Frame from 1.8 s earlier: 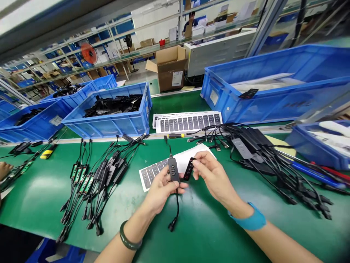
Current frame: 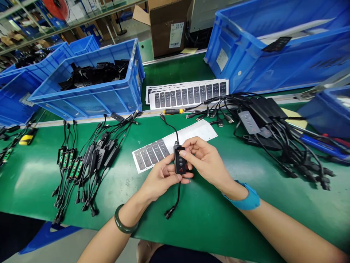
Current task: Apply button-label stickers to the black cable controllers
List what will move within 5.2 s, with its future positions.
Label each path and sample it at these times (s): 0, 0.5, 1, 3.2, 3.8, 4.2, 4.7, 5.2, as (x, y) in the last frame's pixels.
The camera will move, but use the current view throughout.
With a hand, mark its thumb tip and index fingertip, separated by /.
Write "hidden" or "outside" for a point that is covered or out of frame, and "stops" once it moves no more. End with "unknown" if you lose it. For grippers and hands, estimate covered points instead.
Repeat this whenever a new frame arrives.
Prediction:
black cable controller: hidden hidden hidden hidden hidden (111, 139) (174, 157) (178, 160)
black button-label sticker: (163, 148) (163, 148) (163, 148) (163, 148) (170, 137) (185, 141) (183, 154) (180, 160)
white sticker backing sheet: (174, 144) (174, 144) (174, 144) (173, 142) (163, 148) (167, 144) stops
left hand: (187, 176)/(186, 154) (188, 176)/(187, 154) (188, 175)/(187, 154) (144, 178)/(148, 166) (128, 174)/(131, 160) (110, 147)/(115, 144) (184, 175)/(178, 153) (187, 176)/(182, 155)
right hand: (180, 151)/(183, 150) (180, 151)/(184, 149) (179, 151)/(183, 150) (199, 124)/(192, 119) (177, 131)/(178, 133) (195, 134)/(196, 136) (182, 146)/(186, 144) (178, 151)/(181, 149)

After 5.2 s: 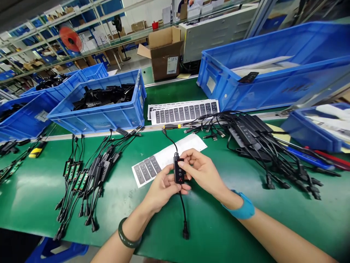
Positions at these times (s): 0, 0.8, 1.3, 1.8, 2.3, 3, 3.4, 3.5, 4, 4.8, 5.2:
black cable controller: (179, 170) (179, 170) (179, 171) (179, 171) (177, 173) (177, 180) (176, 179) (176, 179) (176, 179) (178, 182) (189, 154)
black button-label sticker: (180, 171) (180, 171) (179, 171) (179, 170) (177, 172) (178, 180) (177, 180) (177, 180) (177, 180) (179, 183) (188, 154)
left hand: (187, 186)/(182, 166) (188, 183)/(184, 168) (189, 182)/(184, 168) (188, 180)/(188, 182) (181, 172)/(183, 182) (172, 168)/(172, 167) (169, 169)/(172, 170) (168, 170)/(172, 171) (168, 169)/(170, 172) (161, 166)/(163, 169) (157, 167)/(161, 166)
right hand: (178, 162)/(181, 160) (177, 163)/(180, 161) (178, 163)/(181, 152) (174, 163)/(181, 170) (177, 169)/(172, 165) (175, 171)/(169, 161) (175, 171)/(169, 160) (175, 171)/(169, 160) (175, 171)/(169, 161) (175, 173)/(168, 169) (187, 153)/(179, 147)

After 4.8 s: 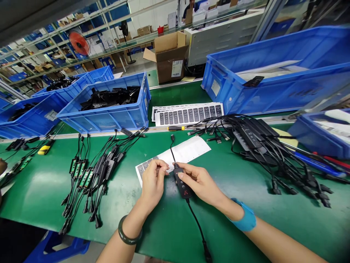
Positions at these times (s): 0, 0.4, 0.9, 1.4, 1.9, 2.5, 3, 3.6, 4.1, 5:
black cable controller: (182, 183) (193, 155) (198, 159) hidden hidden hidden hidden hidden hidden hidden
black cable controller: hidden hidden hidden hidden hidden (135, 153) (180, 170) (184, 172) stops
black button-label sticker: (182, 183) (193, 155) (198, 158) hidden hidden hidden hidden hidden hidden hidden
black button-label sticker: (155, 159) (155, 159) (155, 159) (155, 159) (172, 152) (186, 153) (188, 159) (185, 173) stops
left hand: (165, 165)/(167, 169) (161, 166)/(165, 166) outside/(225, 259) (145, 189)/(151, 177) (117, 177)/(120, 170) (139, 153)/(137, 153) (188, 183)/(181, 164) (192, 190)/(186, 167) stops
right hand: (179, 173)/(172, 169) (191, 154)/(184, 148) (192, 155)/(192, 158) (179, 147)/(176, 148) (181, 145)/(182, 148) (195, 150)/(196, 150) (197, 152)/(198, 154) (184, 162)/(187, 163) stops

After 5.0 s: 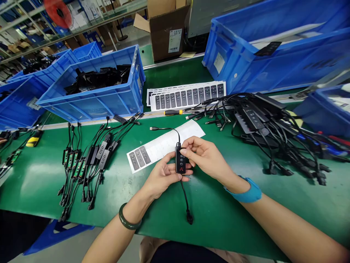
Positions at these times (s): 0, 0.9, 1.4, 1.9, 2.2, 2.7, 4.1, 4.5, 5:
black cable controller: hidden hidden hidden hidden hidden hidden hidden (151, 143) (176, 159)
black button-label sticker: (145, 155) (145, 155) (145, 155) (145, 155) (145, 155) (145, 155) (168, 144) (179, 144) (177, 159)
left hand: (188, 176)/(182, 153) (189, 176)/(184, 154) (189, 173)/(183, 154) (189, 173)/(183, 154) (191, 174)/(189, 163) (183, 160)/(186, 161) (103, 163)/(100, 158) (159, 148)/(156, 140) (185, 175)/(179, 152)
right hand: (180, 150)/(183, 149) (179, 150)/(183, 149) (179, 151)/(181, 150) (179, 151)/(182, 144) (172, 164)/(172, 146) (176, 155)/(170, 143) (176, 142)/(177, 143) (186, 138)/(188, 138) (176, 148)/(179, 147)

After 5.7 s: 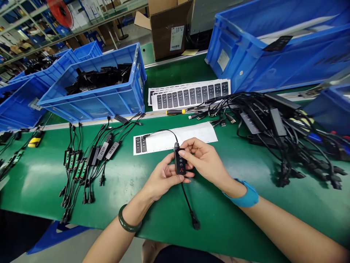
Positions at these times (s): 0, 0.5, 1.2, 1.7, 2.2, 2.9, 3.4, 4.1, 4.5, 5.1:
black cable controller: hidden hidden hidden hidden hidden hidden hidden hidden (98, 139) (181, 160)
black button-label sticker: (144, 144) (144, 144) (144, 144) (144, 144) (144, 144) (144, 144) (144, 144) (140, 143) (192, 141) (191, 158)
left hand: (189, 177)/(184, 153) (191, 176)/(187, 152) (192, 174)/(188, 153) (192, 177)/(188, 157) (187, 163)/(189, 164) (181, 168)/(175, 147) (183, 167)/(178, 147) (145, 154)/(146, 141) (105, 139)/(101, 134) (193, 175)/(182, 151)
right hand: (179, 151)/(181, 150) (179, 151)/(181, 150) (180, 151)/(182, 151) (174, 164)/(177, 142) (182, 148)/(173, 146) (212, 114)/(213, 105) (140, 150)/(143, 138) (147, 140)/(148, 142) (199, 140)/(201, 137) (191, 150)/(193, 146)

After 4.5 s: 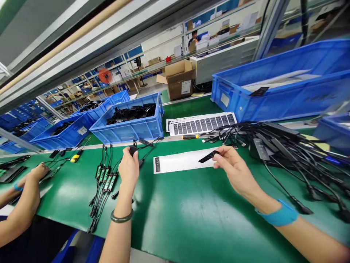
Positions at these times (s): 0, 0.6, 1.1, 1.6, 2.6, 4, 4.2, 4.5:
black cable controller: (132, 152) (200, 173) (205, 176) (206, 176) (203, 175) (234, 144) hidden hidden
black button-label sticker: (208, 156) (209, 170) (207, 176) (207, 178) (203, 175) (234, 143) hidden hidden
white sticker backing sheet: (188, 160) (188, 160) (188, 160) (188, 160) (188, 160) (188, 162) (193, 163) (198, 163)
left hand: (137, 152)/(134, 149) (213, 184)/(200, 167) (215, 190)/(204, 170) (215, 190)/(204, 170) (219, 191)/(211, 177) (200, 182)/(192, 164) (205, 188)/(193, 167) (209, 189)/(197, 166)
right hand: (213, 154)/(216, 153) (207, 162)/(209, 161) (204, 168)/(205, 166) (205, 169)/(206, 166) (199, 182)/(198, 157) (232, 138)/(225, 132) (229, 132)/(224, 127) (163, 166)/(163, 161)

